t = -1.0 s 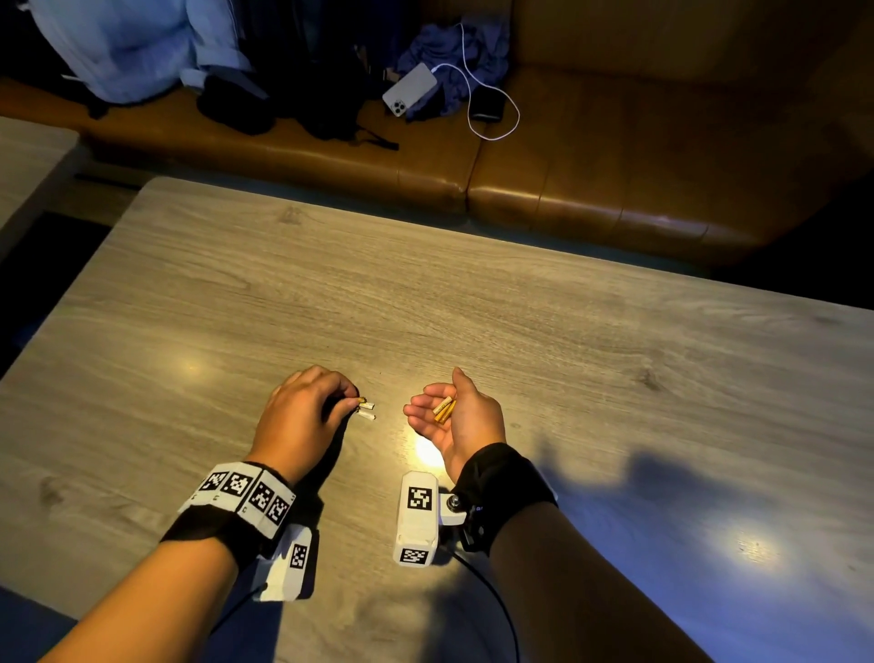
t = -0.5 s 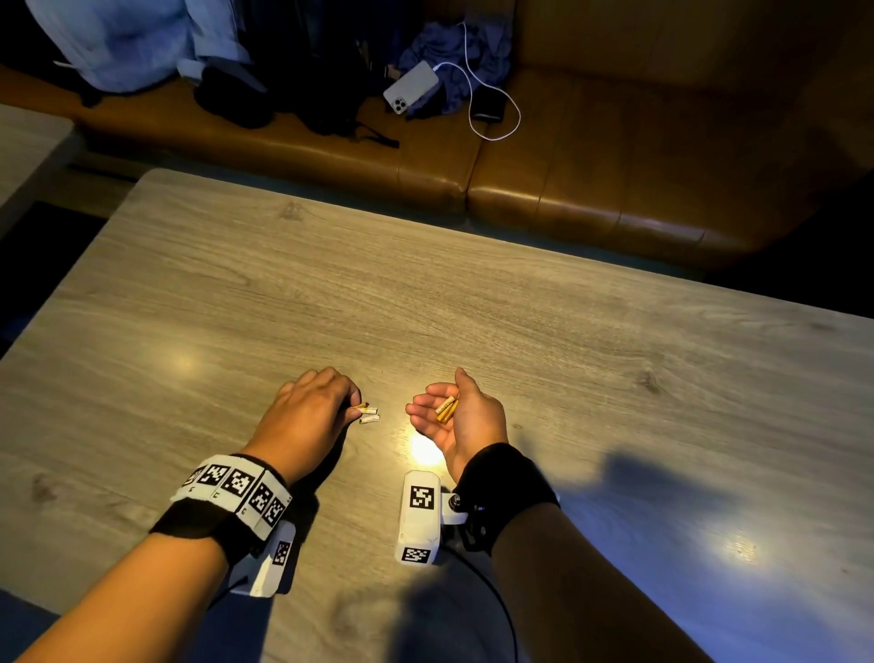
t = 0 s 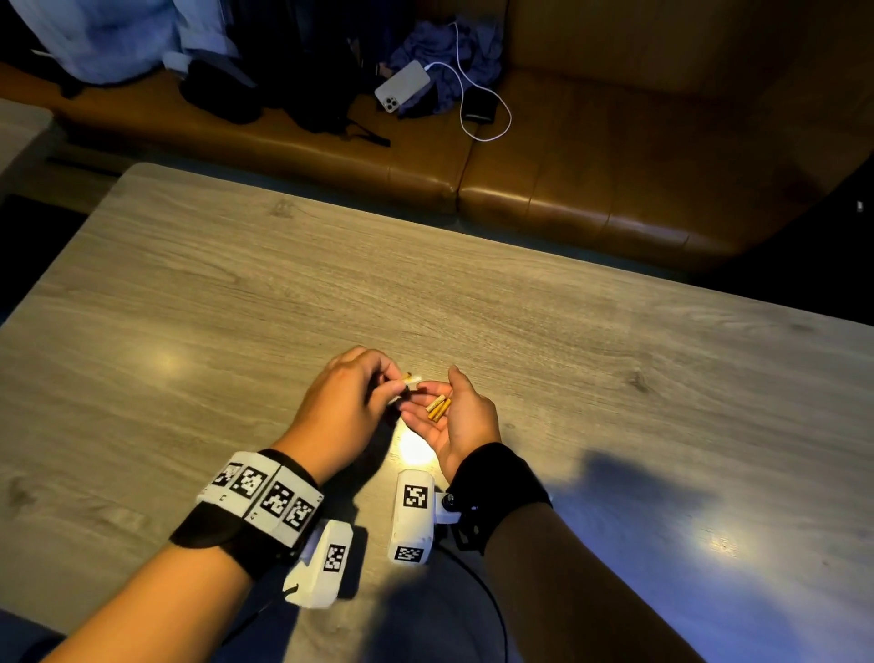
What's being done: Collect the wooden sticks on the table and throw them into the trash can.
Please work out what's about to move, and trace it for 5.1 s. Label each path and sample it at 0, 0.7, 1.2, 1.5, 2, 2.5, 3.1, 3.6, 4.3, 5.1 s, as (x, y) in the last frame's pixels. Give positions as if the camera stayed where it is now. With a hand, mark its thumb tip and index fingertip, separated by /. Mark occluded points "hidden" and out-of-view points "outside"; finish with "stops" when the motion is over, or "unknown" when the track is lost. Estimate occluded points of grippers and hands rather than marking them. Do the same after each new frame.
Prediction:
bunch of short yellow and white sticks: (438, 407) (440, 409) (441, 410) (440, 408) (379, 446) (225, 504) (451, 439) (506, 432) (507, 436) (265, 459)
short yellow and white stick: (361, 416) (361, 416) (360, 415) (329, 430) (274, 458) (194, 498) hidden hidden hidden hidden
short yellow stick: hidden hidden hidden hidden hidden (413, 414) (413, 414) (413, 414) (501, 434) hidden
left hand: (397, 385)/(396, 385) (370, 424)/(355, 403) (367, 418)/(356, 420) (349, 411)/(343, 419) (338, 421)/(329, 426) (166, 521)/(176, 505) (327, 470)/(318, 460) (428, 414)/(414, 407) (496, 441)/(489, 440) (159, 515)/(165, 515)
right hand: (449, 370)/(417, 391) (455, 369)/(420, 393) (455, 371)/(420, 393) (453, 371)/(419, 393) (384, 400)/(353, 428) (218, 451)/(202, 487) (456, 395)/(436, 418) (510, 396)/(478, 405) (520, 399)/(477, 412) (270, 410)/(234, 445)

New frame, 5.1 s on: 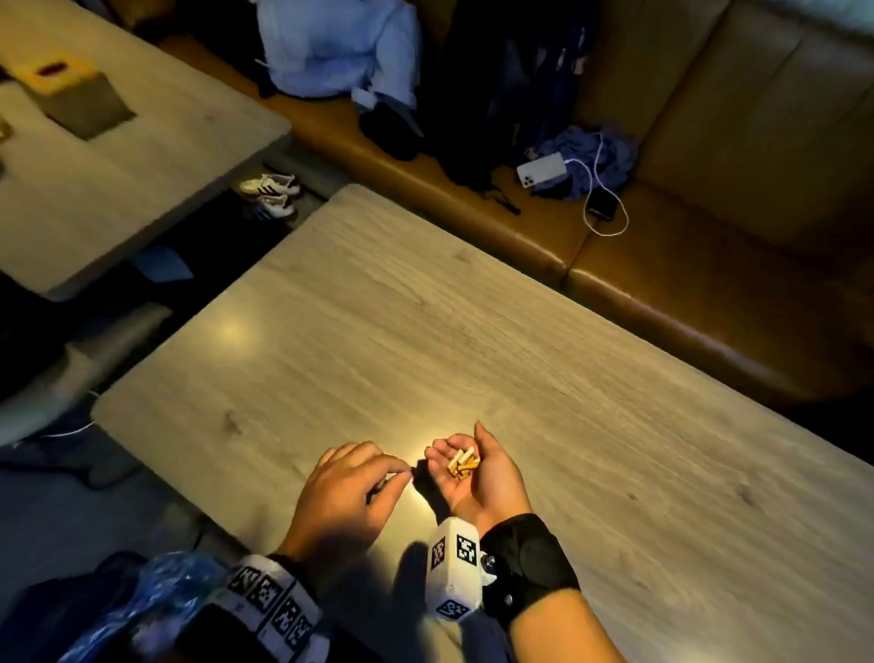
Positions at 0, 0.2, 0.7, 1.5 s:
bunch of short yellow and white sticks: (463, 462) (350, 459) (46, 610) (145, 645)
left hand: (396, 481)/(396, 482) (235, 533)/(235, 542) outside outside
right hand: (469, 423)/(445, 443) (352, 419)/(329, 448) (49, 566)/(20, 613) (137, 635)/(146, 646)

